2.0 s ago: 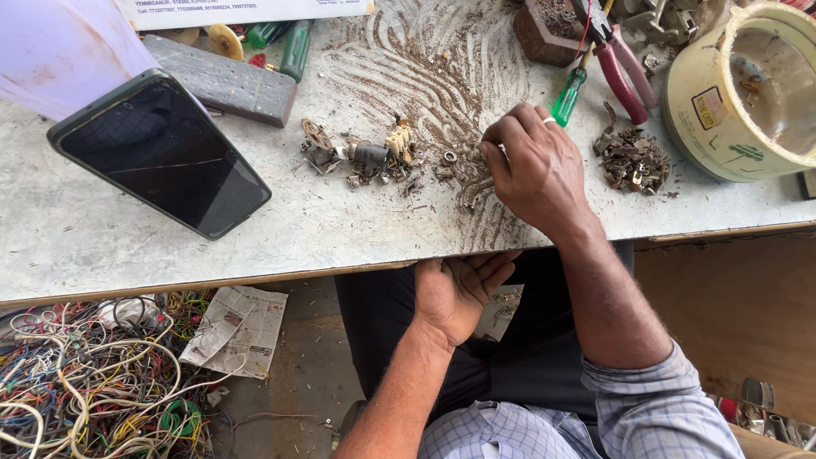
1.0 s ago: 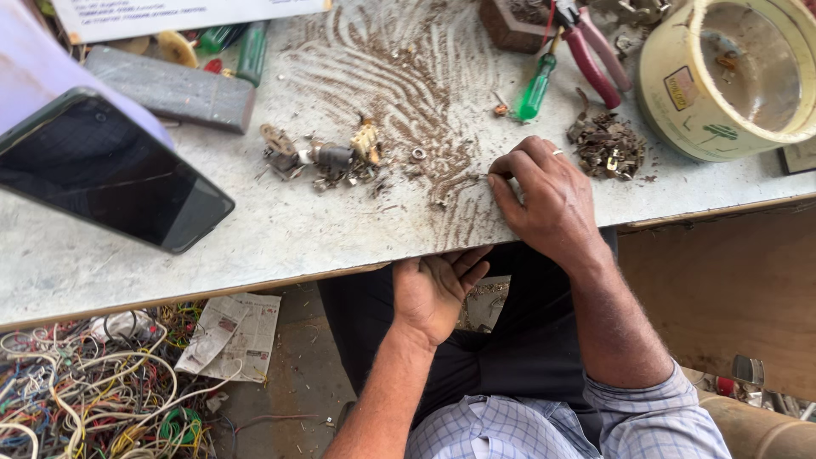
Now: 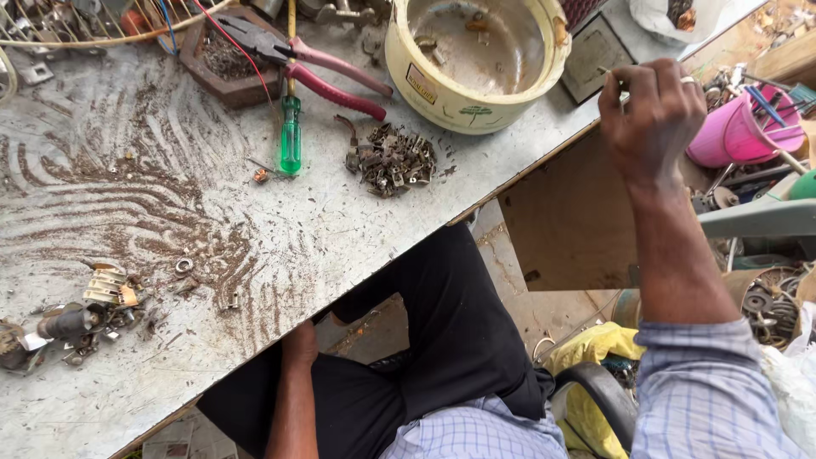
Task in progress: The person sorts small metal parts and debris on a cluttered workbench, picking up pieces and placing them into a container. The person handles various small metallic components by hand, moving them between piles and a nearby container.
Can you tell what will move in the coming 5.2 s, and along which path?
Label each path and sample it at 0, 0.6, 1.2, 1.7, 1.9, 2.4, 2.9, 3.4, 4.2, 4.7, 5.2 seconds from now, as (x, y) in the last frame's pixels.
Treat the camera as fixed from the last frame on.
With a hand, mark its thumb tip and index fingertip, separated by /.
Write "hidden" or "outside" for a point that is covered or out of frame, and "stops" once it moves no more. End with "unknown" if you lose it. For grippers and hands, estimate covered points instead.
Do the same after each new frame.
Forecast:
small thin metal strip: (603, 70) hidden hidden hidden hidden (396, 314) (377, 355) (433, 440) hidden hidden hidden
left hand: (300, 295)/(298, 281) (247, 333)/(273, 300) (257, 326)/(285, 297) (260, 326)/(281, 300) (262, 325)/(285, 299) (393, 347)/(386, 321) (388, 370)/(372, 358) (443, 449)/(429, 448) (431, 449)/(427, 449) (394, 414)/(392, 402) (383, 408)/(390, 402)
right hand: (617, 78)/(620, 80) (610, 54)/(608, 40) (600, 49)/(599, 60) (610, 61)/(609, 62) (587, 61)/(599, 61) (413, 309)/(414, 313) (387, 351)/(386, 351) (438, 449)/(445, 428) outside/(470, 450) (450, 430)/(423, 404) (440, 433)/(428, 393)

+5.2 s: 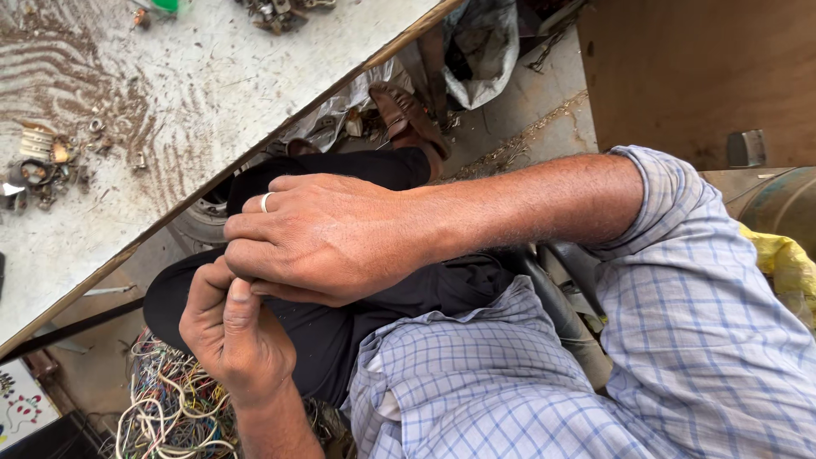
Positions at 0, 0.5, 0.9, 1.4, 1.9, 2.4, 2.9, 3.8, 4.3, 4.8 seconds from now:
small thin metal strip: hidden hidden (247, 231) (184, 123) hidden hidden hidden hidden hidden hidden
left hand: (237, 281)/(258, 278) (250, 272)/(280, 264) (243, 228)/(269, 241) (219, 260)/(256, 249) (141, 322)/(166, 272) outside (244, 235)/(275, 238) (254, 203)/(262, 207) (201, 214)/(239, 191) (172, 218)/(219, 181)
right hand: (254, 308)/(257, 269) (280, 298)/(261, 269) (260, 242)/(230, 232) (195, 112)/(183, 105) (128, 121)/(113, 114) (120, 124)/(110, 120) (90, 156)/(70, 149) (149, 205)/(128, 195) (144, 107)/(133, 109) (109, 53)/(83, 66)

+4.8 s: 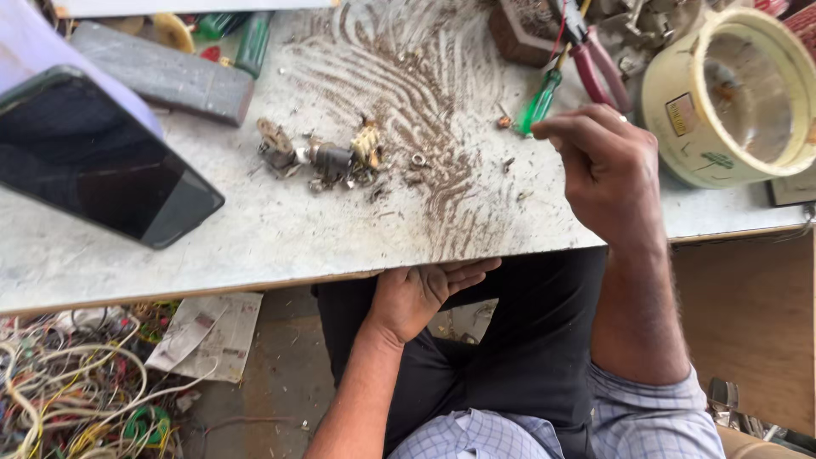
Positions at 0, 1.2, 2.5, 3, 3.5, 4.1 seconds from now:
small metal ring washer: (418, 159) (418, 159) (418, 159) (418, 159) (426, 173) (436, 188)
left hand: (410, 231)/(471, 229) (401, 233)/(452, 219) (406, 236)/(448, 221) (418, 220)/(482, 222) (425, 223)/(475, 222) (420, 224)/(473, 222)
right hand: (556, 133)/(539, 129) (572, 185)/(582, 181) (469, 196)/(427, 180) (463, 169)/(438, 155) (452, 167)/(420, 158) (452, 178)/(425, 171)

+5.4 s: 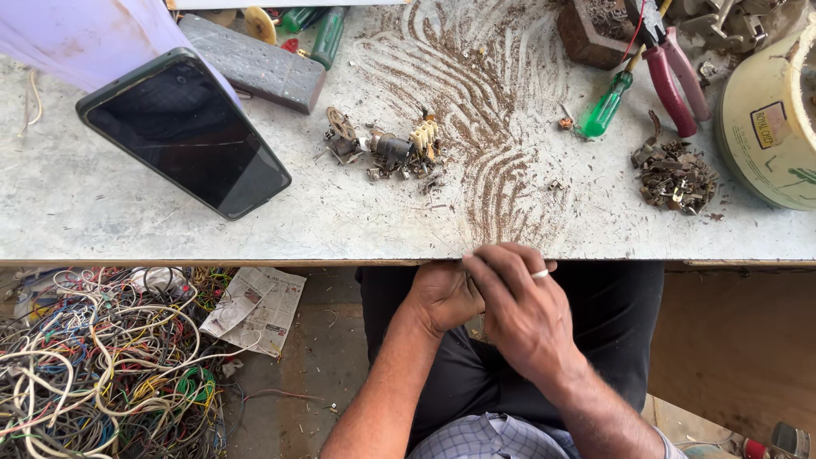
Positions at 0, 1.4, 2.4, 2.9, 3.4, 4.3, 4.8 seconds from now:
left hand: (461, 231)/(488, 234) (474, 222)/(511, 227) (473, 218)/(524, 229) (476, 217)/(524, 227) (470, 221)/(508, 224) (462, 226)/(485, 228) (465, 222)/(502, 225)
right hand: (492, 293)/(467, 254) (521, 194)/(530, 183) (688, 187)/(686, 180) (584, 207)/(568, 187) (526, 218)/(500, 204) (505, 293)/(474, 263) (475, 183)/(443, 167)

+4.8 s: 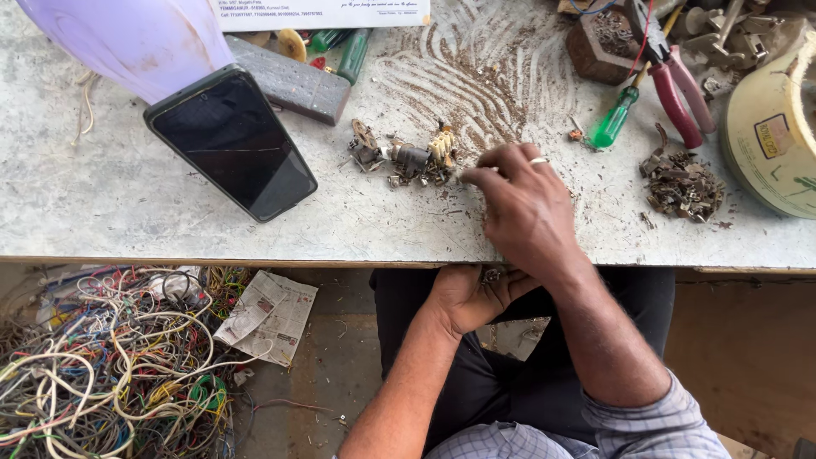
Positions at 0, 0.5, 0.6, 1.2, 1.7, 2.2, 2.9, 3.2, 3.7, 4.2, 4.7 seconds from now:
tiny metal fragment: hidden hidden hidden hidden hidden hidden hidden (469, 158) (605, 197) (633, 216) (631, 217)
left hand: (484, 228)/(521, 232) (486, 228)/(525, 233) (488, 229)/(525, 233) (489, 229)/(524, 232) (488, 232)/(517, 230) (479, 233)/(505, 236) (485, 228)/(525, 232) (489, 229)/(523, 230) (489, 220)/(537, 231) stops
right hand: (496, 190)/(466, 174) (495, 184)/(462, 168) (494, 179)/(466, 169) (522, 205)/(471, 197) (530, 214)/(484, 190) (527, 292)/(491, 269) (484, 149)/(473, 146) (485, 157)/(475, 152) (609, 198)/(613, 194) (634, 216)/(640, 217) (632, 209)/(638, 210)

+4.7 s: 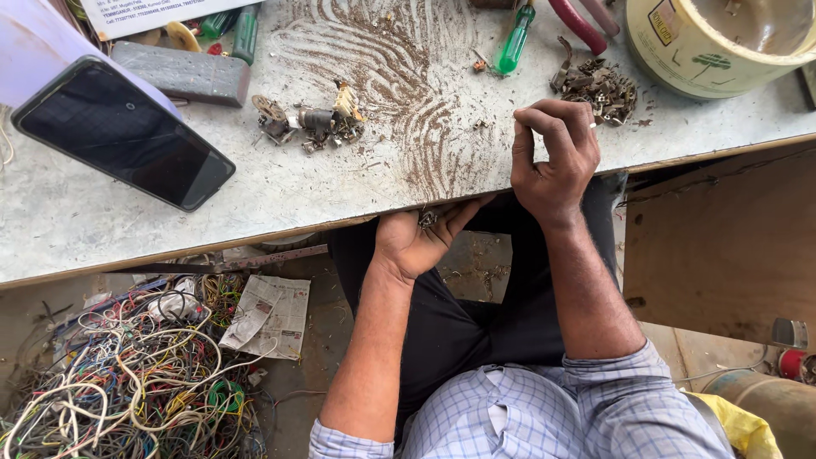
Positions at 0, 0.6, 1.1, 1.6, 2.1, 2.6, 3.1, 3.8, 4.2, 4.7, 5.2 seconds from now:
tiny metal fragment: (516, 119) (521, 118) (520, 122) (527, 122) (530, 127) (531, 127) (533, 126) (538, 128) (539, 124) (537, 129) (534, 129)
right hand: (518, 112)/(517, 109) (525, 121)/(525, 116) (525, 124)/(526, 122) (529, 127)/(532, 121) (530, 127)/(535, 123) (528, 125)/(543, 113) (530, 126)/(545, 115) (533, 128)/(550, 116) (534, 127)/(551, 115) (532, 126)/(548, 113) (531, 126)/(544, 115)

